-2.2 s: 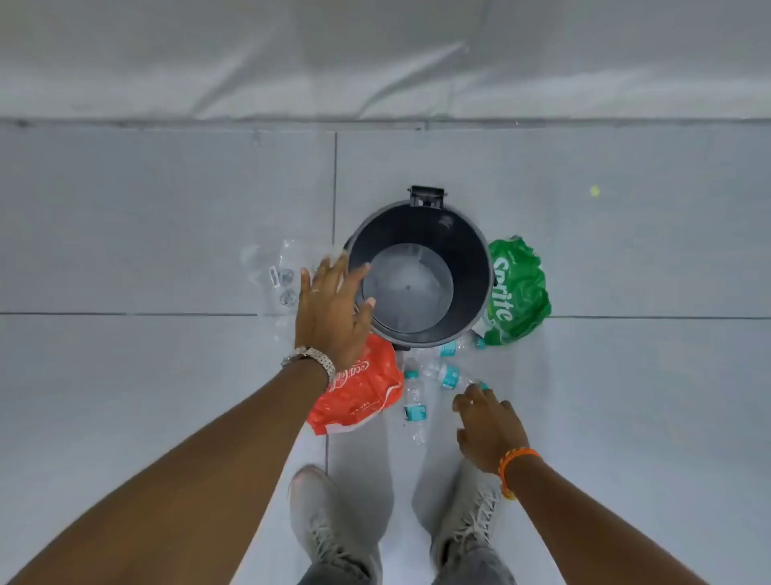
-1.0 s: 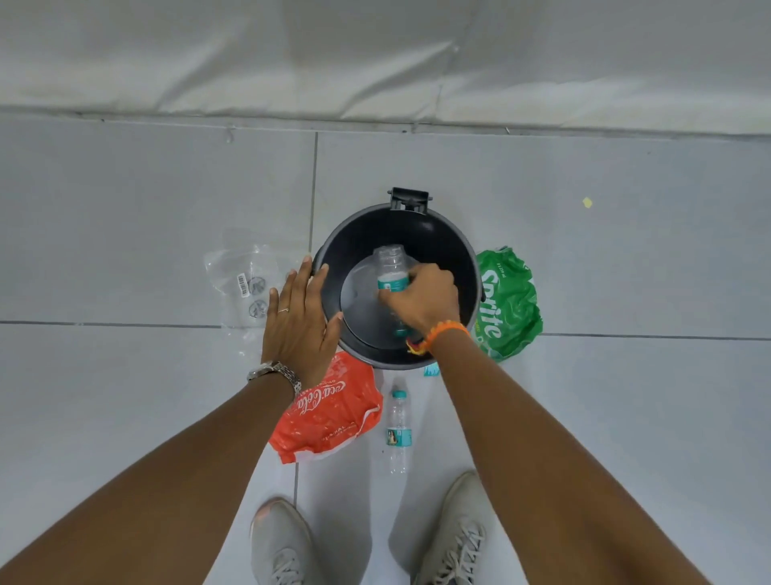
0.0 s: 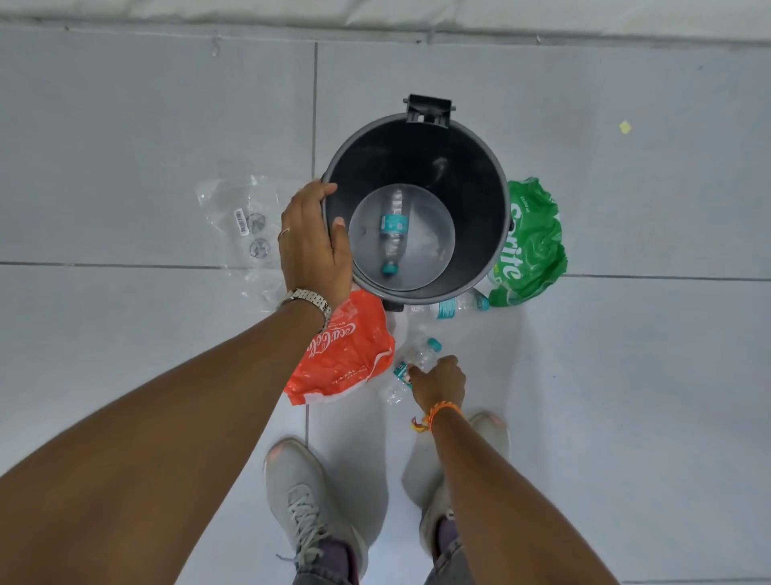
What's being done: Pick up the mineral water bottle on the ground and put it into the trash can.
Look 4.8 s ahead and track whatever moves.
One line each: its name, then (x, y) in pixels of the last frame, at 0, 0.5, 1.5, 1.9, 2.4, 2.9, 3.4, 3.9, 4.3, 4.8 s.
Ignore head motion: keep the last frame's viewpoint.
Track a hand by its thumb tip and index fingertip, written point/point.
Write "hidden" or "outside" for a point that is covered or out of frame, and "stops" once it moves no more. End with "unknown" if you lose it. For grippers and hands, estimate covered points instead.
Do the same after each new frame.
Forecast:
small clear water bottle with teal label: (410, 372) (490, 332) (376, 220) stops
small clear water bottle with teal label: (447, 309) (447, 309) (447, 309) (438, 311) (448, 335) (469, 377) (467, 342) (467, 215) (435, 237) (435, 237)
right hand: (408, 366)/(435, 367) (490, 322)/(524, 329) (509, 306)/(512, 291) (448, 314)/(446, 285) (448, 349)/(460, 322) (457, 360)/(499, 307) (444, 351)/(491, 319) (434, 226)/(514, 172) (527, 254)/(548, 232) (476, 330)/(473, 299)

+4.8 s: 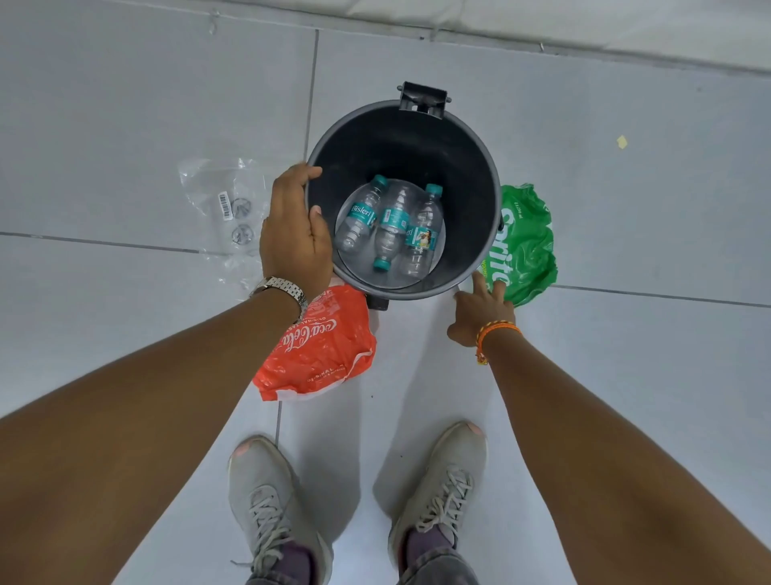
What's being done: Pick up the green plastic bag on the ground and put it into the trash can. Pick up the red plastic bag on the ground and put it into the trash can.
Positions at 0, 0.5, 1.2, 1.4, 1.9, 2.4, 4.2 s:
green Sprite plastic bag: (522, 245) (567, 328) (421, 171) (418, 196) (396, 207) stops
red Coca-Cola plastic bag: (318, 344) (318, 344) (318, 344) (318, 344) (318, 344) (318, 344) (384, 122)
left hand: (315, 204)/(313, 171) (311, 208)/(312, 172) (313, 210)/(314, 169) (311, 215)/(315, 170) (311, 214)/(318, 173) (279, 272)/(245, 242) (296, 207)/(290, 207)
right hand: (458, 334)/(458, 303) (505, 290)/(524, 275) (340, 199)/(348, 179) (342, 242)/(360, 212) (416, 244)/(423, 215) (481, 171)/(478, 148) (507, 187)/(484, 180)

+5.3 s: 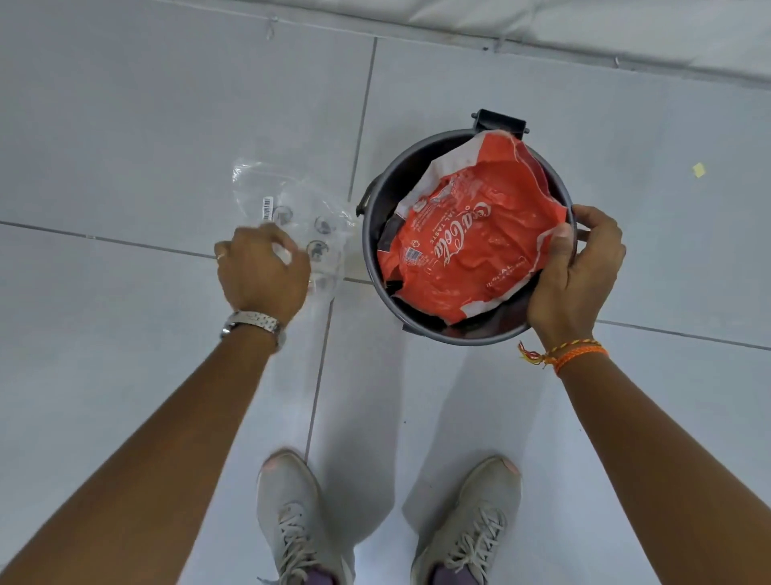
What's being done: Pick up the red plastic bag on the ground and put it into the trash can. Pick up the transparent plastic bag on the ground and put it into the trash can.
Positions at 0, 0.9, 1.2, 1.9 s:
transparent plastic bag: (295, 232) (491, 219) (489, 208) (460, 238)
left hand: (296, 243)/(293, 246) (440, 346)/(444, 338) (441, 282)/(451, 252) (422, 282)/(427, 201)
right hand: (572, 223)/(577, 211) (699, 161)/(718, 142) (487, 280)/(470, 182) (458, 288)/(450, 196)

